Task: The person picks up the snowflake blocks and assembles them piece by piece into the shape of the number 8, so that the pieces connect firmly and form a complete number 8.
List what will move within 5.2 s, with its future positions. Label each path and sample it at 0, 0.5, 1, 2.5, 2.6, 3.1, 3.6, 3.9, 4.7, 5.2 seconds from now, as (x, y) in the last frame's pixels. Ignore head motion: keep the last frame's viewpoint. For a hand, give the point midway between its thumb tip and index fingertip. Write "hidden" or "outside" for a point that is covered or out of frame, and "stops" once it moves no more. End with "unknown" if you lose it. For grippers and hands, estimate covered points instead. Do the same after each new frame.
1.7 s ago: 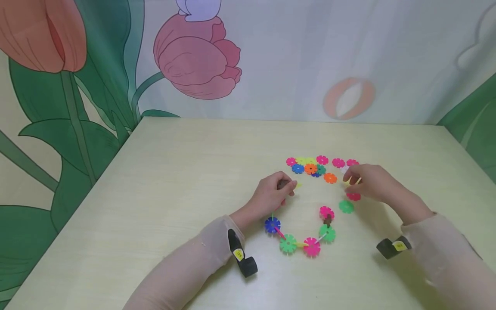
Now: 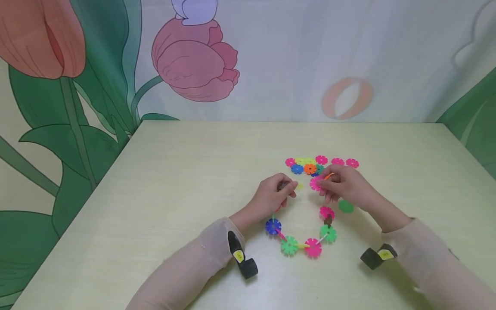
pink snowflake block: (316, 183) (309, 184) (304, 185) (294, 182) (294, 182) (294, 183) stops
light green snowflake block: (346, 207) (346, 207) (346, 207) (346, 207) (346, 207) (346, 207) (346, 206) (345, 205) (333, 191) (308, 187)
right hand: (313, 182) (306, 182) (301, 182) (302, 181) (304, 180) (322, 184) (335, 199) (336, 203) (327, 191) (307, 188)

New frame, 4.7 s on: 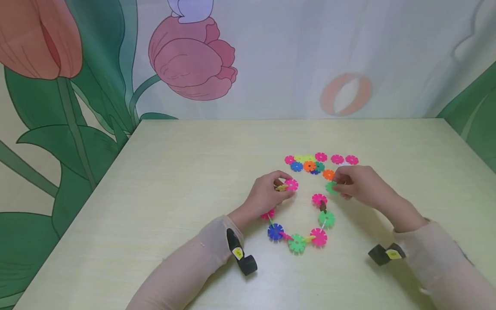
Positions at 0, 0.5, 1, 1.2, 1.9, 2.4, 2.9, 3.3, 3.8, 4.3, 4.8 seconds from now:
chain of colorful snowflake blocks: (297, 218) (297, 218) (298, 218) (298, 218) (294, 216) (291, 215) (291, 213) (292, 213) (292, 214) (291, 214) (287, 208)
pink snowflake block: (291, 185) (293, 184) (293, 185) (292, 184) (287, 181) (281, 179) (280, 179) (281, 181) (281, 182) (278, 181) (276, 181)
light green snowflake block: (332, 188) (307, 184) (302, 185) (301, 186) (297, 182) (292, 181) (292, 182) (294, 184) (294, 185) (293, 185) (290, 180)
right hand: (326, 188) (306, 186) (301, 188) (300, 187) (295, 184) (305, 191) (302, 191) (299, 188) (296, 188) (293, 188) (291, 183)

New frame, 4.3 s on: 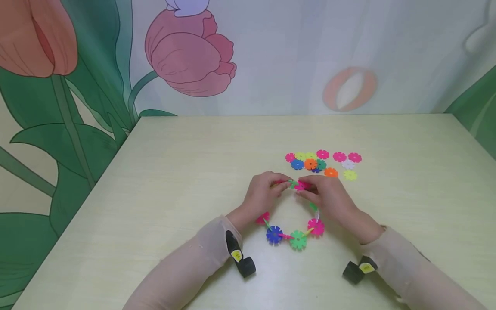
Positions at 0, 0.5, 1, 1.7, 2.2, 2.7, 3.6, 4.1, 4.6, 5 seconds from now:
chain of colorful snowflake blocks: (291, 214) (287, 208) (286, 207) (288, 210) (286, 208) (285, 196) (281, 185) stops
pink snowflake block: (278, 180) (276, 179) (277, 178) (278, 181) (279, 182) (276, 175) (272, 167) stops
light green snowflake block: (293, 184) (290, 180) (288, 182) (288, 182) (288, 183) (286, 175) (281, 165) stops
orange snowflake block: (331, 173) (331, 173) (331, 173) (331, 173) (331, 174) (331, 172) (317, 183) (305, 199) (302, 201) (300, 198)
left hand: (288, 181) (286, 178) (283, 177) (302, 198) (295, 228) (296, 214) (292, 198) stops
right hand: (294, 187) (291, 182) (292, 183) (308, 173) (325, 171) (324, 172) (315, 182) (305, 198) (301, 200) (297, 197)

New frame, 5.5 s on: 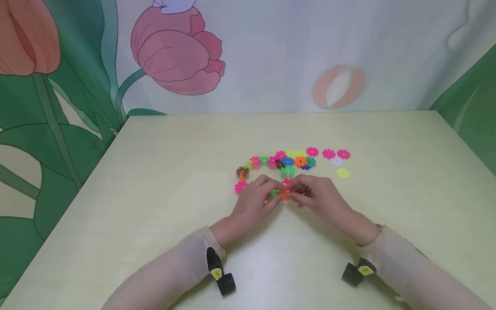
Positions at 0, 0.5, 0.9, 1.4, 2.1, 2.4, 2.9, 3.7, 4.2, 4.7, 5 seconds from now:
pink snowflake block: (312, 152) (312, 152) (312, 152) (311, 151) (310, 148) (306, 160) (298, 196) (297, 200) (294, 201) (290, 197) (290, 195)
right hand: (285, 193) (305, 163) (309, 148) (307, 152) (306, 151) (302, 161) (297, 190) (294, 194) (291, 192) (290, 190) (289, 187)

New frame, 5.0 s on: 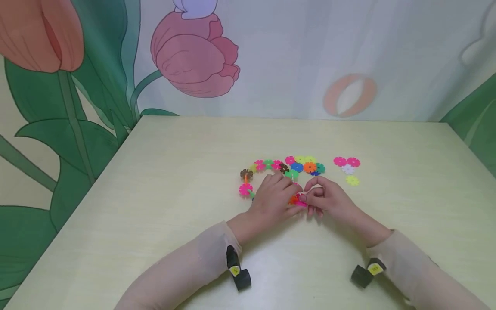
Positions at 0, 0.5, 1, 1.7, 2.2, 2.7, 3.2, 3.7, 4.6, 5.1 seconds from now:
chain of colorful snowflake blocks: (269, 183) (268, 182) (261, 184) (260, 185) (260, 184) (260, 184) (259, 184) (259, 184) (255, 184) (251, 184)
pink snowflake block: (260, 166) (259, 164) (247, 169) (246, 168) (246, 168) (246, 169) (246, 168) (246, 168) (239, 169) (236, 169)
light green snowflake block: (268, 164) (267, 163) (255, 165) (255, 166) (255, 165) (254, 165) (254, 165) (254, 166) (248, 165) (244, 165)
pink snowflake block: (301, 200) (299, 199) (295, 199) (294, 200) (294, 199) (295, 199) (294, 198) (294, 198) (291, 193) (288, 194)
dark green snowflake block: (320, 168) (320, 168) (320, 168) (322, 166) (325, 165) (323, 172) (310, 197) (305, 202) (300, 195) (298, 195)
right hand: (299, 191) (299, 190) (312, 172) (315, 166) (322, 165) (320, 174) (310, 197) (304, 204) (299, 198) (296, 196)

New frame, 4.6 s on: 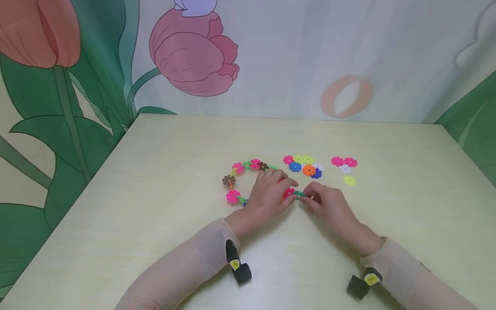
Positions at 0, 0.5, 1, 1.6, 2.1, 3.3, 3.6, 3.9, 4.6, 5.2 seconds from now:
chain of colorful snowflake blocks: (253, 183) (250, 183) (248, 183) (247, 184) (247, 184) (248, 184) (248, 184) (245, 187) (240, 188) (238, 188)
pink snowflake block: (238, 168) (234, 168) (232, 168) (232, 168) (233, 167) (232, 167) (233, 169) (230, 172) (223, 175) (221, 175)
light green snowflake block: (246, 164) (243, 164) (240, 164) (240, 165) (240, 164) (241, 164) (241, 165) (238, 168) (231, 170) (229, 170)
dark green snowflake block: (299, 195) (297, 194) (295, 196) (295, 197) (295, 197) (295, 198) (296, 198) (295, 198) (289, 191) (287, 191)
pink snowflake block: (337, 161) (337, 161) (337, 161) (337, 160) (337, 160) (306, 201) (305, 201) (304, 201) (299, 195) (297, 192)
right hand: (297, 198) (295, 196) (316, 175) (331, 159) (331, 159) (302, 198) (302, 197) (301, 196) (296, 190) (305, 182)

